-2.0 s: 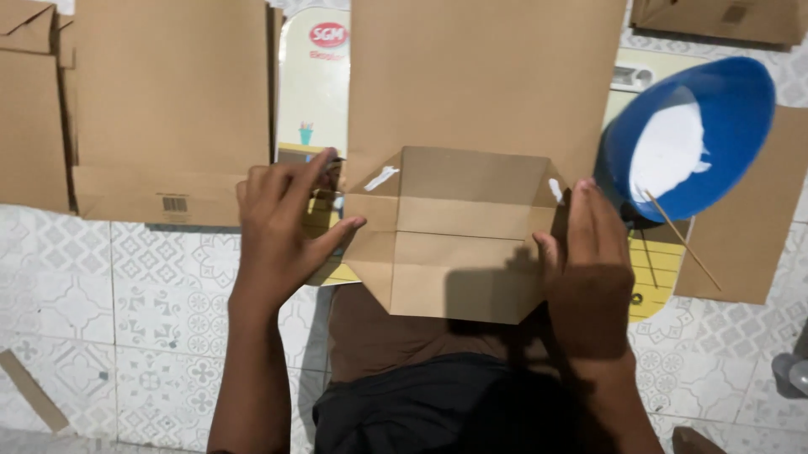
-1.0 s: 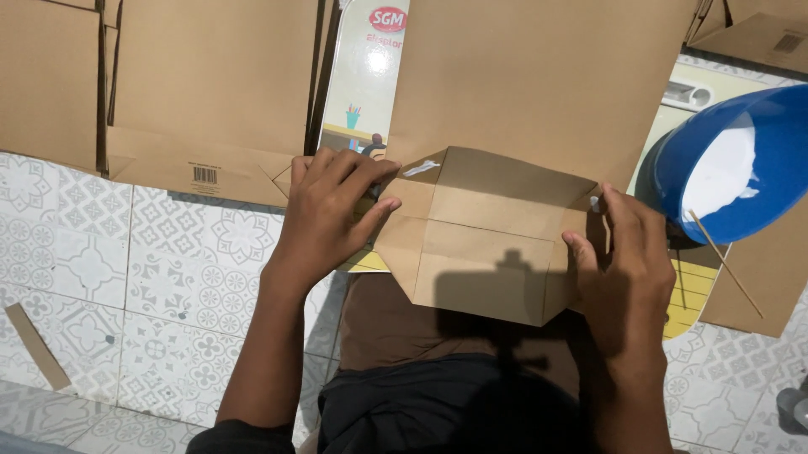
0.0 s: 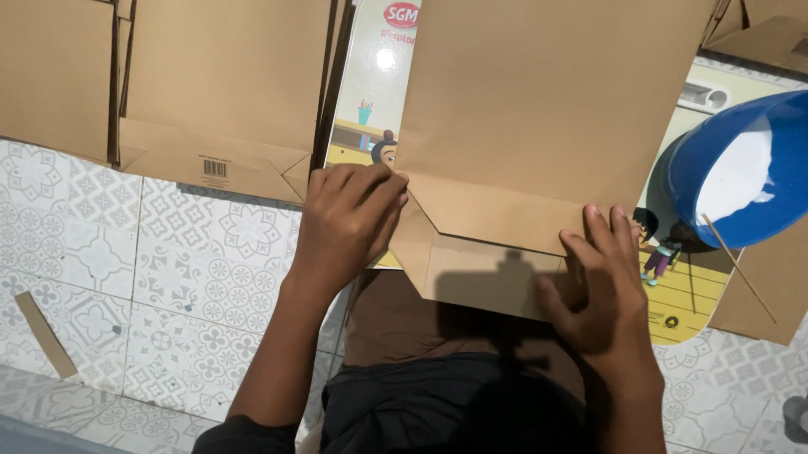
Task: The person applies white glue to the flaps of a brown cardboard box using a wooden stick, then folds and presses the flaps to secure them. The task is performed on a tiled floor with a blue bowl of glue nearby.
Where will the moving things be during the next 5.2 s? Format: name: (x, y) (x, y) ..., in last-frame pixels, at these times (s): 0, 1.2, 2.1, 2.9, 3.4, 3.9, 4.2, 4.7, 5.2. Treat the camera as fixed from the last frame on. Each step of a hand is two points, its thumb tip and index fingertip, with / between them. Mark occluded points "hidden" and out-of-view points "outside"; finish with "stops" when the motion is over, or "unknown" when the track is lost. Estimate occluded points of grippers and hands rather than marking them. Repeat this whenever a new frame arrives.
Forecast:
left hand: (399, 188)/(400, 184) (445, 257)/(441, 196) (473, 259)/(495, 207) (481, 262)/(490, 197) (508, 224)/(504, 157) (503, 221)/(506, 160) (527, 252)/(568, 214) (531, 259)/(574, 220) (528, 270)/(538, 198)
right hand: (541, 277)/(567, 238) (515, 282)/(533, 230) (515, 283)/(538, 230) (479, 269)/(540, 211) (504, 260)/(575, 215) (522, 254)/(606, 202) (518, 261)/(604, 203) (503, 290)/(571, 233) (520, 264)/(608, 210)

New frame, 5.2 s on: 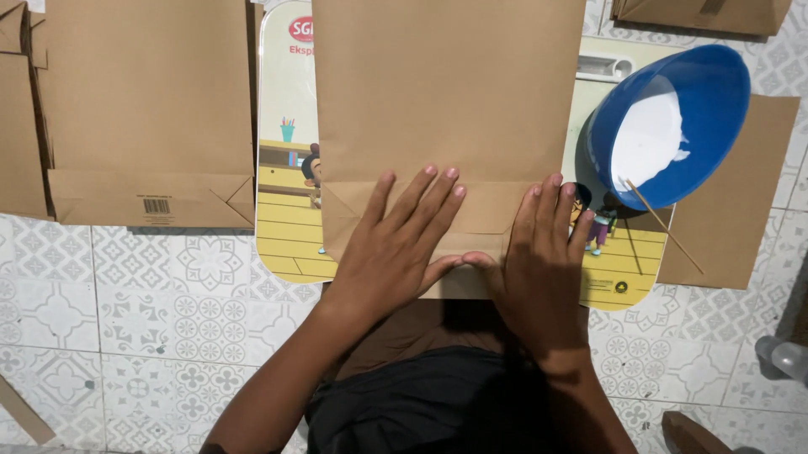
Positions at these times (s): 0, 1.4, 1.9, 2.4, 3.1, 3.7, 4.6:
brown paper bag: (444, 141) (445, 138) (433, 137) stops
left hand: (469, 258)/(464, 187) (484, 245)/(501, 193) (480, 240)/(504, 191) (494, 262)/(514, 202) (492, 261)/(512, 210) (497, 268)/(508, 206) (471, 275)/(458, 187)
right hand: (461, 254)/(534, 188) (455, 261)/(515, 186) (444, 289)/(500, 209) (466, 260)/(522, 188) (472, 262)/(527, 185) (472, 268)/(517, 191) (443, 302)/(486, 225)

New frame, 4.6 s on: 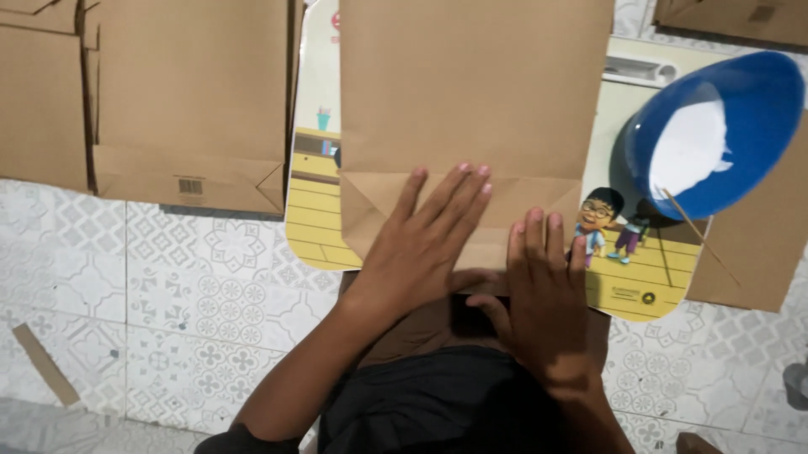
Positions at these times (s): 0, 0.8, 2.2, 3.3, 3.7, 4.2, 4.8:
left hand: (496, 274)/(490, 185) (424, 265)/(395, 185) (385, 291)/(367, 182) (420, 234)/(406, 172) (436, 237)/(437, 179) (451, 253)/(436, 171) (451, 207)/(458, 154)
right hand: (466, 299)/(515, 225) (473, 272)/(511, 220) (378, 298)/(383, 210) (400, 284)/(447, 200) (401, 287)/(449, 201) (460, 278)/(502, 203) (474, 272)/(524, 198)

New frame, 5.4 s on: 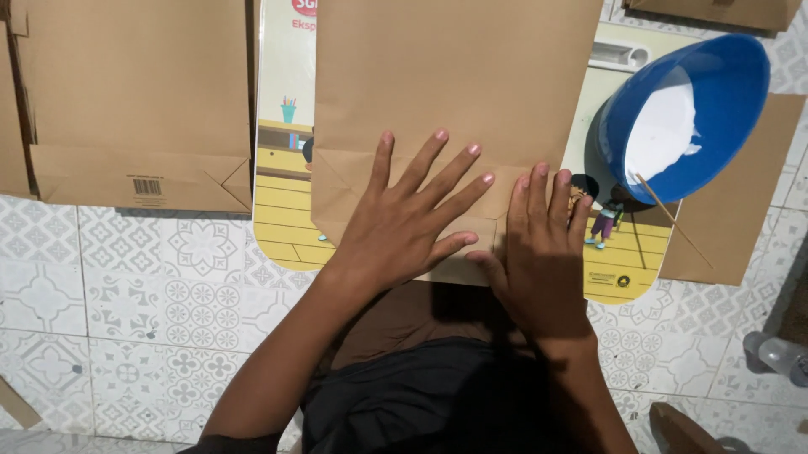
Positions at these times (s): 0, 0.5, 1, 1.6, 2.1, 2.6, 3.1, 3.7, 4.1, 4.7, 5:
left hand: (479, 241)/(493, 176) (485, 243)/(513, 185) (494, 246)/(518, 194) (488, 249)/(518, 196) (493, 253)/(514, 199) (507, 267)/(524, 188) (504, 252)/(521, 192) (502, 274)/(516, 181) (489, 284)/(513, 179) (509, 266)/(525, 196) (506, 274)/(523, 195)
right hand: (464, 250)/(519, 180) (455, 274)/(503, 203) (477, 247)/(532, 177) (475, 263)/(520, 192) (487, 241)/(541, 177) (485, 263)/(526, 189) (476, 245)/(537, 178) (469, 260)/(519, 194) (456, 278)/(501, 207) (490, 239)/(533, 179) (491, 237)/(533, 178)

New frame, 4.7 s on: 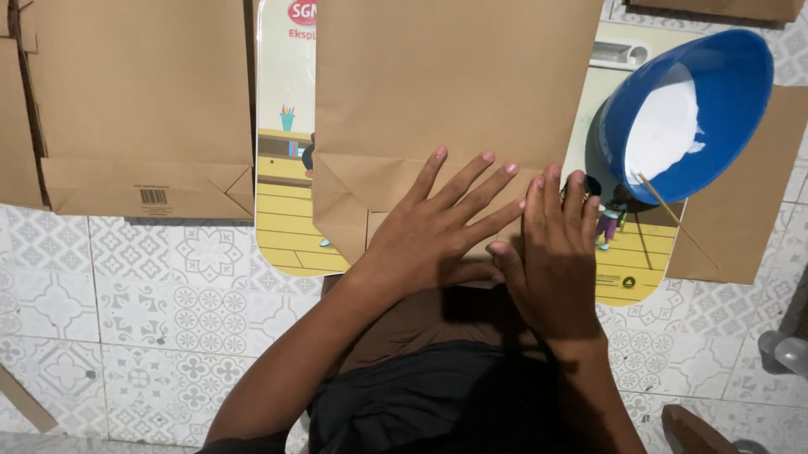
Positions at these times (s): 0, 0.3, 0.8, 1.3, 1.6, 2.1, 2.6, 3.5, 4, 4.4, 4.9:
left hand: (511, 269)/(526, 199) (509, 277)/(524, 198) (417, 257)/(391, 167) (336, 218)/(347, 164) (342, 213)/(333, 156) (352, 217)/(349, 162) (357, 227)/(354, 174) (356, 225)/(341, 164) (358, 225)/(345, 165) (357, 224)/(342, 167) (356, 225)/(338, 166)
right hand: (492, 243)/(534, 182) (493, 240)/(534, 180) (539, 251)/(544, 210) (364, 250)/(353, 195) (366, 260)/(353, 201) (376, 262)/(364, 208) (378, 260)/(364, 208) (357, 240)/(342, 185) (363, 256)/(355, 200) (376, 263)/(365, 210) (366, 247)/(356, 193)

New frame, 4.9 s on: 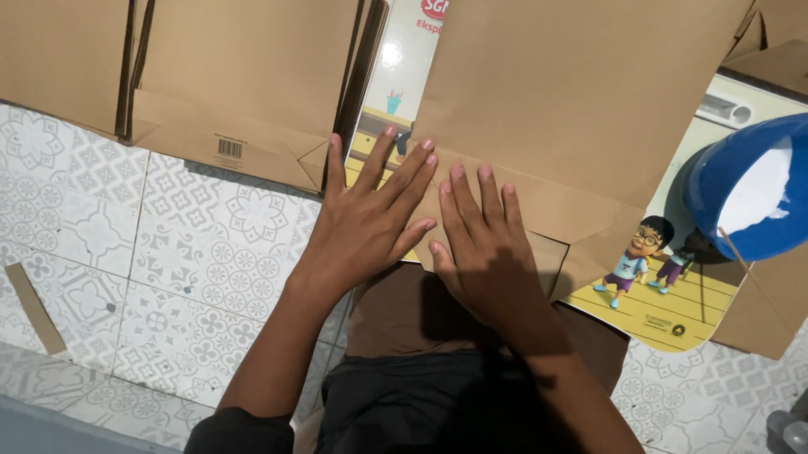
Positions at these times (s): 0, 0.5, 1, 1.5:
right hand: (436, 240)/(443, 186) (443, 250)/(447, 195) (431, 239)/(441, 189) (441, 256)/(450, 203)

